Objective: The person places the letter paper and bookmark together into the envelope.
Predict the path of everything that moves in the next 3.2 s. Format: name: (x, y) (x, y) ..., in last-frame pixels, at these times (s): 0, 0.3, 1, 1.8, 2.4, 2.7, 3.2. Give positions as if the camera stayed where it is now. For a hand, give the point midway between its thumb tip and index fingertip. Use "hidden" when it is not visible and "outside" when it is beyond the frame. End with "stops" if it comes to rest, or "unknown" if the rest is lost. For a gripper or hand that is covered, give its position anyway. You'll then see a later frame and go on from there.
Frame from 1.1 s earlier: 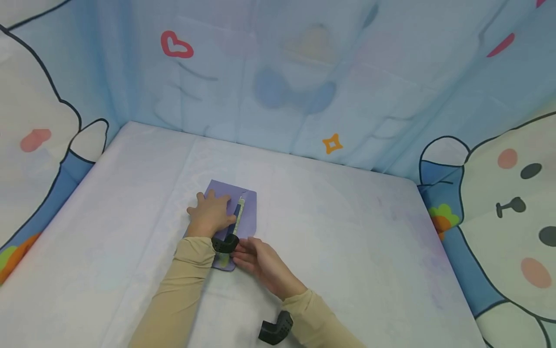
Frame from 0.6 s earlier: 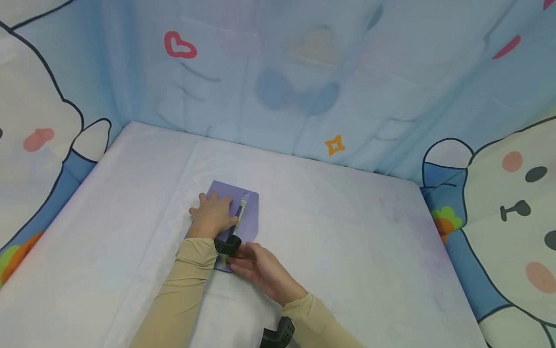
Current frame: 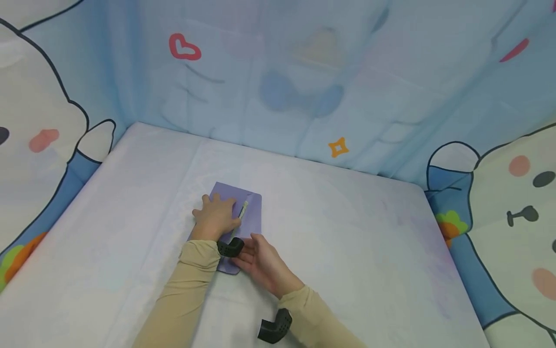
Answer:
right hand: (260, 236) (266, 227) (272, 207) (278, 191) (268, 230) (266, 239) (273, 242)

